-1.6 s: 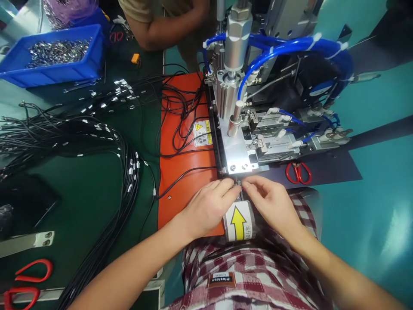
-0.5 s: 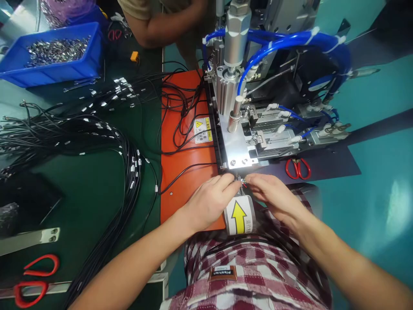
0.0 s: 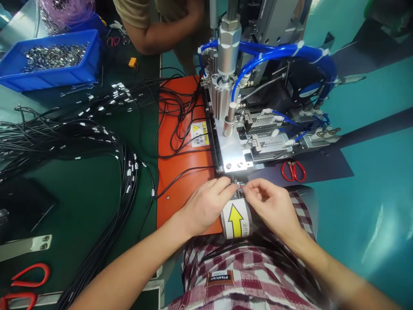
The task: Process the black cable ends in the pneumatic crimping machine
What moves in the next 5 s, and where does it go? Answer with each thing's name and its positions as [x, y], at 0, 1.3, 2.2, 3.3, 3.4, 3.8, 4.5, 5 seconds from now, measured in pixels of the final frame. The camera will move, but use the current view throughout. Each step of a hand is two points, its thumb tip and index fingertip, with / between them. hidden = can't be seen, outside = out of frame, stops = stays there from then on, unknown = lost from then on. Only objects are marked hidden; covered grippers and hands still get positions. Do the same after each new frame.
black cable with stripped end: hidden hidden hidden [175, 216] [177, 215] [182, 210] [179, 213] [174, 217]
left hand: [232, 195]/[236, 190] [233, 194]/[237, 189] [232, 194]/[237, 190] [214, 198]/[220, 187] [227, 202]/[232, 189] [226, 197]/[237, 188] [230, 198]/[237, 187] [209, 191]/[217, 187]
right hand: [244, 190]/[245, 194] [240, 178]/[246, 189] stops

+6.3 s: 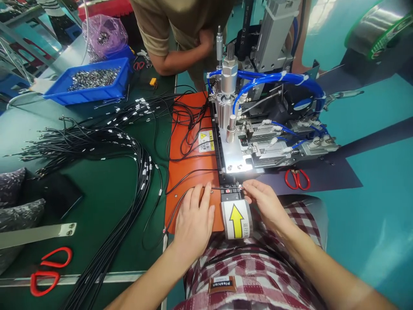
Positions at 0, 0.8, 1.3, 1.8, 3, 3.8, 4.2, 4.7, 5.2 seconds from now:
black cable with stripped end: [176, 208] [169, 211] [162, 197] stops
black cable with stripped end: hidden hidden [154, 223] [147, 234] [156, 193] [157, 219] [164, 221] [167, 220] [167, 219]
left hand: [210, 206]/[210, 185] [208, 196]/[205, 177] [154, 249]/[158, 243] [111, 246]/[117, 247] [167, 202]/[176, 196] [214, 238]/[214, 234] [227, 220]/[235, 214] [233, 215]/[237, 216] [236, 213]/[238, 212]
right hand: [242, 182]/[244, 192] [293, 211]/[288, 213] unknown

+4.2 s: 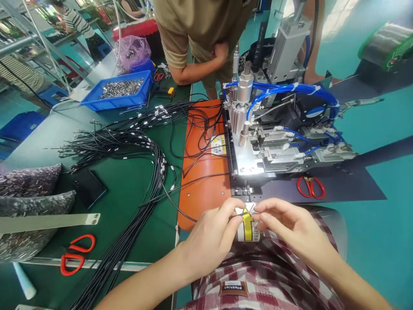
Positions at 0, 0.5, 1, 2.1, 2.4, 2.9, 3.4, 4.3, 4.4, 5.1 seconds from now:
black cable with stripped end: [181, 213] [183, 212] [184, 212] [186, 213] [186, 211] [186, 212] [187, 210] stops
left hand: [239, 217]/[247, 212] [245, 212]/[249, 215] [248, 211]/[250, 211] [246, 208]/[246, 214] [247, 211]/[252, 202] [250, 209]/[248, 211] [246, 204]/[246, 210] [245, 203]/[244, 206] [244, 203]/[244, 206] [249, 208]/[247, 211]
right hand: [258, 213]/[255, 214] [256, 210]/[255, 219] [254, 203]/[254, 211] [252, 207]/[251, 211] [249, 209]/[251, 221] [247, 213]/[251, 225] [247, 210]/[247, 218] [255, 213]/[252, 211] [255, 213]/[252, 212] [255, 208]/[257, 218]

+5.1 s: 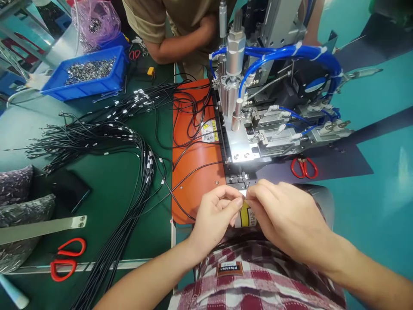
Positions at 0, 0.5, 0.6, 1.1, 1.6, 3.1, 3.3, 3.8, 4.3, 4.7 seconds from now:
black cable with stripped end: [181, 208] [181, 207] [181, 207] [180, 207] [180, 208] [182, 200] [186, 196] [179, 186] [180, 182] [181, 182]
left hand: [245, 197]/[242, 201] [248, 201]/[245, 205] [245, 198]/[242, 203] [244, 197]/[240, 199] [247, 196]/[239, 200] [249, 201]/[245, 205] [256, 206]/[250, 206] [236, 186]/[240, 181] [236, 183]/[241, 177] [237, 182]/[240, 176]
right hand: [251, 197]/[253, 207] [249, 193]/[251, 202] [250, 190]/[246, 196] [242, 196]/[245, 202] [243, 195]/[247, 202] [249, 196]/[252, 207] [251, 199]/[256, 211] [248, 175]/[253, 182] stops

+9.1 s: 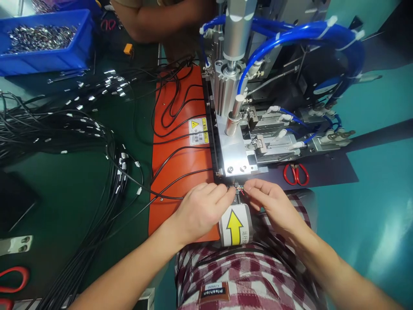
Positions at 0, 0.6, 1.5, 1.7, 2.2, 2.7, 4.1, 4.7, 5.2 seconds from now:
black cable with stripped end: [159, 195] [158, 196] [159, 195] [159, 195] [160, 196] [161, 196] [150, 239] [151, 237] [154, 229]
left hand: [228, 197]/[234, 190] [227, 199]/[234, 191] [227, 199]/[234, 191] [227, 198]/[234, 190] [228, 198]/[235, 190] [228, 198]/[234, 190] [251, 244]/[257, 245] [255, 234]/[247, 238] [244, 219]/[240, 228]
right hand: [242, 185]/[244, 194] [243, 184]/[247, 194] [243, 185]/[248, 195] [243, 185]/[248, 194] [243, 185]/[246, 193] [242, 186]/[245, 194] [253, 234]/[260, 252] [248, 228]/[255, 243] [242, 226]/[246, 237]

